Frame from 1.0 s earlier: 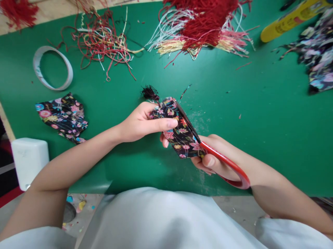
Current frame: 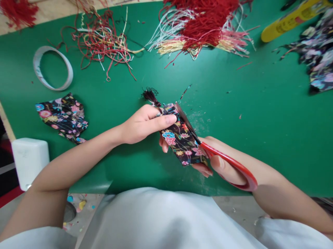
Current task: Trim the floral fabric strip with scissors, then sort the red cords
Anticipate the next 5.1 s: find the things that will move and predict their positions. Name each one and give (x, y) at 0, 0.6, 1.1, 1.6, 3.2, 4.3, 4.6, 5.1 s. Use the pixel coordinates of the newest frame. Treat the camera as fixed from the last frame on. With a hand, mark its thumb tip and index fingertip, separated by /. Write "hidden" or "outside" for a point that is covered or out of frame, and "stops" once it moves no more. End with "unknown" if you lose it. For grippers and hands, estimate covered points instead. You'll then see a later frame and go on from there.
scissors with red and yellow handles: (204, 146) (204, 146) (206, 148) (205, 148) (210, 150) (209, 150) (207, 148) (207, 147)
left hand: (186, 116)/(171, 142) (185, 120)/(170, 142) (186, 124)/(171, 143) (188, 133)/(172, 144) (186, 132)/(171, 134) (189, 134)/(170, 132) (187, 131)/(167, 131) (187, 130)/(169, 131)

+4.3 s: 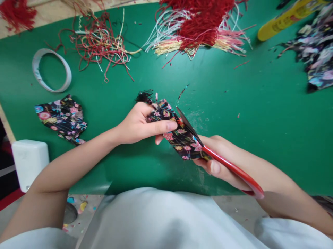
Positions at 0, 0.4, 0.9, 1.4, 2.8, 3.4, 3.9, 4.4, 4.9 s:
black floral fabric strip with black tassel: (178, 134) (178, 132) (178, 132) (180, 135) (178, 133) (178, 127) stops
scissors with red and yellow handles: (207, 149) (205, 147) (205, 146) (208, 148) (207, 145) (210, 141) (209, 142) stops
left hand: (185, 134)/(168, 132) (184, 131)/(165, 131) (184, 130)/(167, 131) (180, 137)/(174, 132) (182, 120)/(169, 132) (187, 115)/(169, 132) (189, 118)/(168, 131) stops
right hand: (207, 167)/(189, 160) (211, 168)/(197, 160) (209, 166)/(197, 161) (213, 172)/(195, 164) (218, 162)/(178, 153) (221, 156)/(190, 160) (220, 158)/(190, 157) (222, 157)/(193, 157) (218, 159)/(199, 157)

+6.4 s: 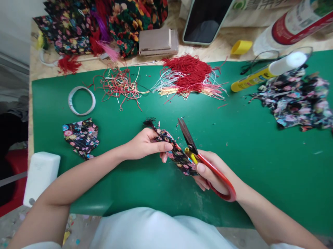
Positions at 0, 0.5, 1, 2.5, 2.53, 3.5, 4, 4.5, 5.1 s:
black floral fabric strip with black tassel: (176, 153) (177, 152) (177, 154) (178, 162) (178, 162) (178, 160) (179, 159) stops
scissors with red and yellow handles: (199, 158) (198, 155) (198, 154) (198, 170) (197, 169) (197, 166) stops
left hand: (179, 149)/(168, 154) (178, 150)/(172, 152) (176, 151)/(178, 150) (178, 147)/(168, 155) (178, 147)/(168, 155) (179, 145)/(169, 154) (178, 145)/(170, 152) stops
right hand: (194, 165)/(184, 168) (193, 162)/(184, 168) (189, 167)/(182, 163) (196, 180)/(182, 182) (195, 179)/(182, 182) (196, 178)/(187, 181) (198, 176)/(186, 180) (201, 180)/(184, 180) (196, 177)/(185, 178)

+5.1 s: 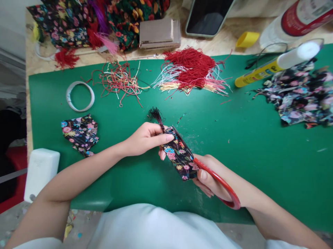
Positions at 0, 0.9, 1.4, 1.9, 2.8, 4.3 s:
right hand: (198, 174)/(186, 175) (204, 178)/(177, 171) (201, 176)/(178, 172) (196, 174)/(184, 176) (207, 182)/(172, 167) (200, 178)/(187, 178)

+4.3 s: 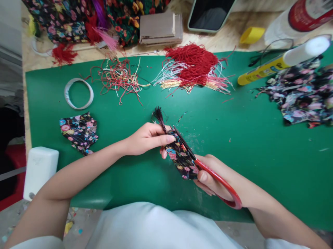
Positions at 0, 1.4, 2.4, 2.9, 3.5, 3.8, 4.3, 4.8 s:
black floral fabric strip with black tassel: (180, 154) (180, 156) (179, 154) (180, 154) (180, 148) (179, 145) (179, 139) (181, 131)
scissors with red and yellow handles: (199, 164) (200, 164) (198, 163) (200, 156) (213, 154) (220, 147) (216, 140) (220, 136)
left hand: (183, 141)/(173, 148) (183, 140)/(172, 148) (182, 138)/(171, 147) (181, 139)/(170, 147) (176, 132)/(169, 139) (175, 129)/(166, 134) (170, 133)/(180, 121) (178, 150)/(184, 122)
right hand: (202, 178)/(187, 178) (208, 181)/(186, 180) (196, 174)/(186, 177) (198, 165)/(186, 170) (196, 157)/(197, 163) (194, 153)/(199, 158) (192, 142)/(199, 152) (195, 142)/(199, 149)

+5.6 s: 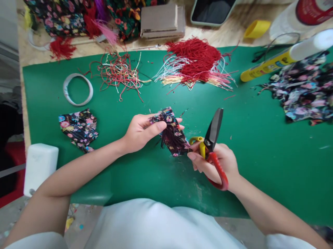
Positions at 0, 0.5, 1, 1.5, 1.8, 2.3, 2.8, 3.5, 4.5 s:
black floral fabric strip with black tassel: (172, 133) (163, 134) (164, 138) stops
scissors with red and yellow handles: (210, 149) (202, 153) (203, 159) (204, 165) (206, 163) stops
left hand: (168, 122)/(173, 131) (171, 126)/(167, 131) (175, 136)/(173, 141) (178, 139)/(175, 142) (178, 139)/(176, 142) (178, 140)/(174, 142) (179, 142)/(175, 144) (180, 142)/(174, 142) (183, 143)/(173, 148)
right hand: (182, 151)/(188, 155) (215, 169)/(186, 163) unknown

